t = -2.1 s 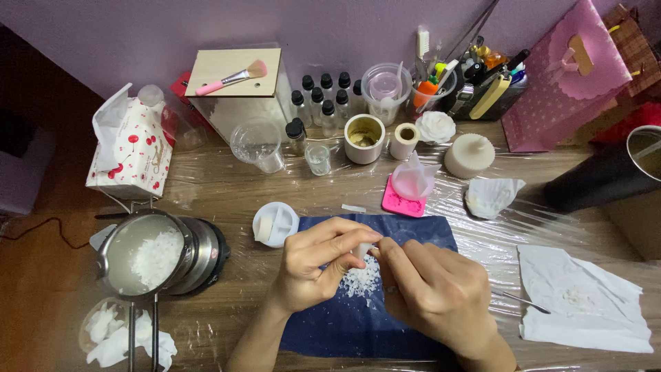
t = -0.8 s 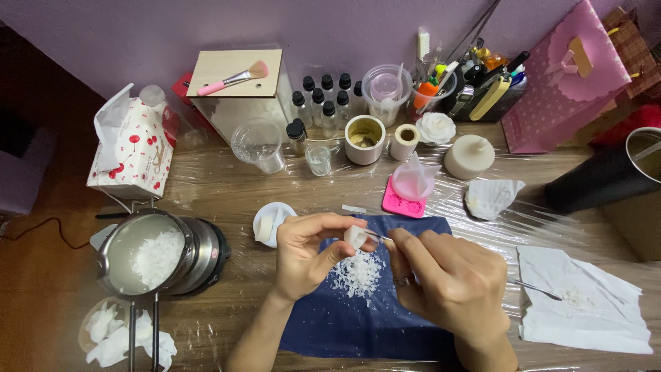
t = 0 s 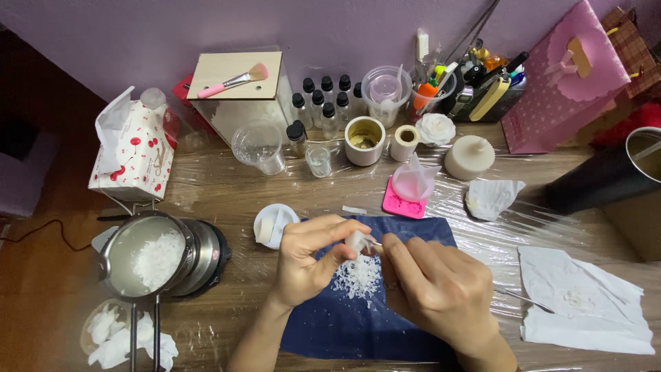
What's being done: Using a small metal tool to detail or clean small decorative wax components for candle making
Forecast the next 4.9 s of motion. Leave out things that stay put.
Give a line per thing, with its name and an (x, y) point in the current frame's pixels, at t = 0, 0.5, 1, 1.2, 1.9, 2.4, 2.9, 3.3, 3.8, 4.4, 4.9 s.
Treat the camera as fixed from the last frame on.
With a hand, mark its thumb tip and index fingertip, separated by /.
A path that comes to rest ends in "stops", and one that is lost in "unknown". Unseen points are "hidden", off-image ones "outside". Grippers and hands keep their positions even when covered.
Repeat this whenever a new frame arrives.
small white wax piece: (356, 242) (358, 243) (358, 236) (362, 243) (362, 247) (362, 249) (361, 251) (351, 250) (348, 248) (344, 231) (330, 220)
thin metal carving tool: (373, 243) (371, 248) (381, 238) (382, 238) (381, 244) (380, 246) (374, 249) (367, 260) (371, 267) (369, 266) (367, 234)
left hand: (350, 248)/(368, 233) (355, 245)/(368, 228) (363, 246)/(360, 214) (370, 254)/(368, 227) (363, 256)/(372, 230) (360, 259)/(371, 231) (357, 257)/(374, 234) (352, 251)/(367, 237) (346, 256)/(364, 234) (346, 236)/(355, 218) (330, 228)/(339, 214)
right hand: (390, 245)/(394, 254) (381, 252)/(383, 236) (394, 243)/(397, 236) (394, 244)/(397, 236) (394, 248)/(394, 243) (392, 247)/(394, 249) (384, 251)/(385, 253) (379, 261)/(391, 270) (352, 267)/(407, 280) (359, 263)/(392, 278) (396, 244)/(380, 233)

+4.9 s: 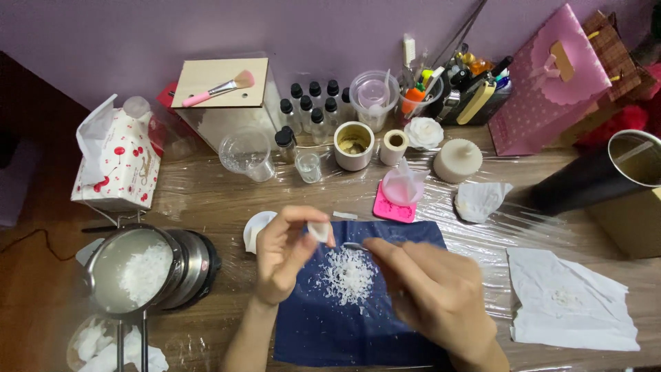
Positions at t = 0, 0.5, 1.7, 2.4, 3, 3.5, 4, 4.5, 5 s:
small white wax piece: (318, 230) (316, 253) (325, 246) (337, 256) (313, 227) (328, 232) (330, 240) (331, 253) (317, 241)
thin metal carving tool: (355, 245) (337, 262) (352, 250) (355, 263) (353, 249) (351, 236) (354, 244) (350, 257) (344, 259)
left hand: (318, 238)/(327, 223) (326, 262)/(333, 237) (338, 249)/(329, 231) (347, 260)/(345, 240) (315, 238)/(328, 216) (343, 247)/(338, 220) (339, 249)/(337, 225) (330, 256)/(346, 243) (312, 240)/(332, 241)
right hand: (384, 254)/(369, 243) (358, 268)/(347, 251) (375, 254)/(369, 244) (368, 268)/(369, 254) (376, 256)/(370, 241) (371, 239)/(368, 230) (371, 247)/(370, 236) (365, 261)/(363, 247) (368, 262)/(365, 249)

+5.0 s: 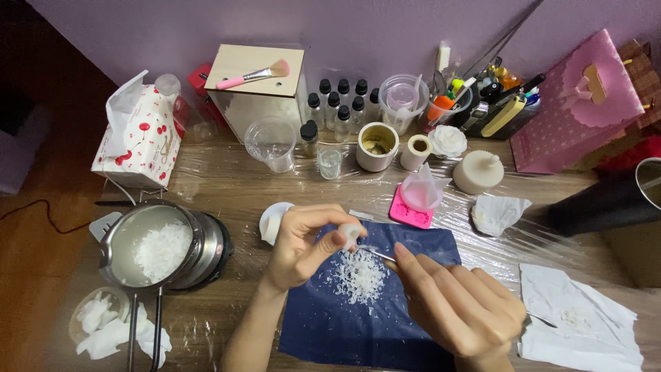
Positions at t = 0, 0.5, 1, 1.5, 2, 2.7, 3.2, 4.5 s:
small white wax piece: (349, 235) (356, 235) (360, 243) (353, 251) (354, 219) (369, 239) (372, 243) (353, 232)
thin metal carving tool: (379, 254) (386, 240) (387, 248) (375, 254) (385, 233) (395, 242) (394, 247) (389, 242)
left hand: (347, 233)/(362, 237) (363, 245)/(363, 225) (366, 248)/(367, 230) (360, 250)/(367, 243) (350, 224)/(357, 207) (372, 246)/(377, 220) (372, 249)/(385, 229) (348, 227)/(359, 226)
right hand: (404, 259)/(401, 247) (407, 246)/(404, 234) (407, 257)/(403, 243) (395, 260)/(390, 243) (418, 242)/(403, 229) (412, 245)/(410, 236) (417, 255)/(410, 243) (412, 245)/(408, 239)

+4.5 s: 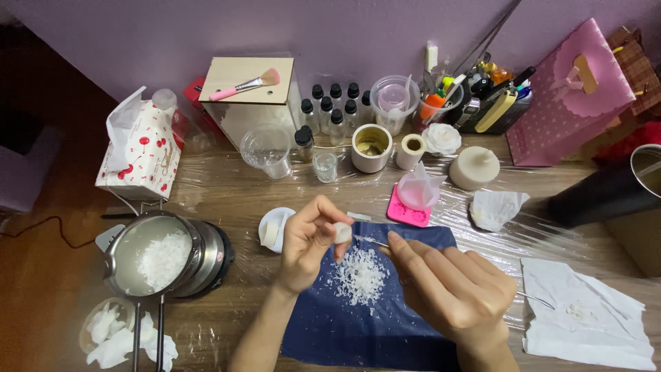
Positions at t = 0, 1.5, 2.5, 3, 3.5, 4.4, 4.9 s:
small white wax piece: (341, 232) (340, 234) (350, 247) (339, 233) (346, 239) (348, 245) (348, 237)
thin metal carving tool: (373, 241) (372, 248) (374, 252) (384, 257) (378, 244) (366, 250) (377, 240)
left hand: (335, 228)/(347, 227) (336, 239)/(357, 230) (350, 257)/(368, 244) (339, 239)/(358, 231) (345, 246)/(363, 237) (347, 243)/(363, 249) (351, 235)/(364, 242)
right hand: (396, 243)/(392, 237) (398, 258)/(389, 239) (395, 253)/(389, 241) (400, 259)/(396, 244) (402, 251)/(396, 238) (386, 257)/(381, 245) (402, 244)/(392, 234)

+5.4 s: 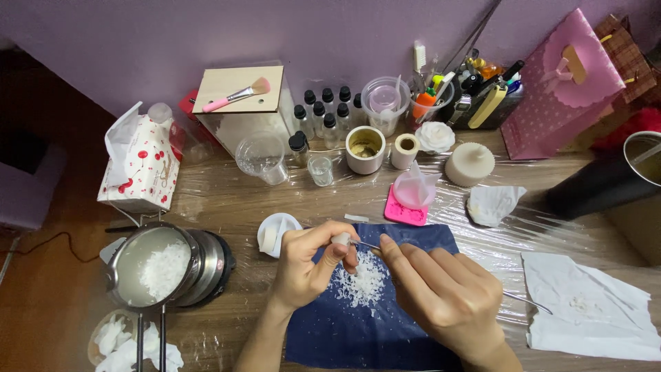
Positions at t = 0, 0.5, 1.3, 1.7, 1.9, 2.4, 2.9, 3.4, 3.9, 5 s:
small white wax piece: (341, 241) (347, 245) (335, 239) (340, 246) (341, 250) (323, 236) (321, 258) (303, 263) (343, 259) (348, 261)
thin metal carving tool: (368, 245) (363, 249) (363, 241) (364, 249) (362, 252) (362, 256) (377, 254) (376, 259) (374, 259) (380, 262)
left hand: (345, 243)/(356, 244) (347, 248)/(362, 248) (330, 247)/(347, 228) (336, 257)/(355, 239) (338, 261)/(359, 243) (316, 234)/(340, 237) (309, 271)/(341, 258) (288, 274)/(326, 258) (357, 273)/(349, 246) (358, 264)/(359, 250)
right hand: (392, 244)/(385, 239) (384, 249)/(376, 241) (392, 249)/(379, 234) (386, 256)/(378, 240) (382, 257)/(376, 241) (377, 256)/(378, 249) (384, 256)/(388, 249) (390, 259)/(396, 255) (391, 262)/(393, 250) (396, 267)/(397, 254)

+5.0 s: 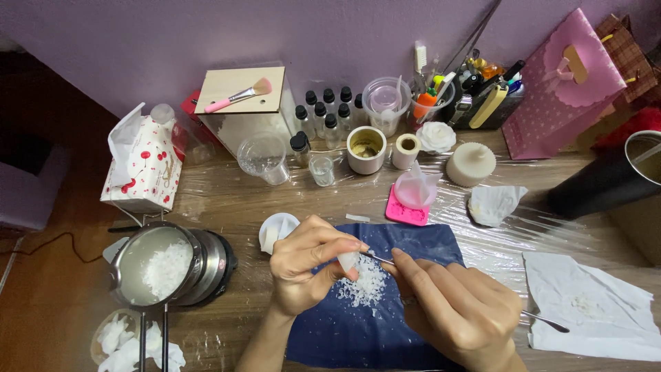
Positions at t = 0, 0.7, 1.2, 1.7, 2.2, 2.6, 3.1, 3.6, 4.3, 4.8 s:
small white wax piece: (348, 259) (346, 256) (346, 254) (346, 253) (350, 255) (329, 241) (345, 236) (346, 229) (357, 237) (358, 244)
thin metal carving tool: (380, 259) (376, 255) (373, 256) (370, 256) (368, 257) (373, 262) (390, 250) (382, 233) (385, 238) (381, 244)
left hand: (358, 262)/(360, 248) (356, 260)/(360, 244) (357, 261)/(359, 243) (354, 260)/(358, 246) (358, 263)/(362, 247) (342, 246)/(341, 230) (347, 250)/(354, 223) (355, 243)/(353, 216) (369, 251)/(364, 223) (365, 256)/(368, 228)
right hand: (396, 264)/(398, 252) (388, 262)/(390, 247) (388, 262)/(389, 245) (388, 260)/(387, 250) (380, 257)/(382, 250) (388, 263)/(387, 260) (377, 245)/(418, 269) (391, 237)/(399, 241) (390, 237)/(400, 235) (383, 243)/(393, 242)

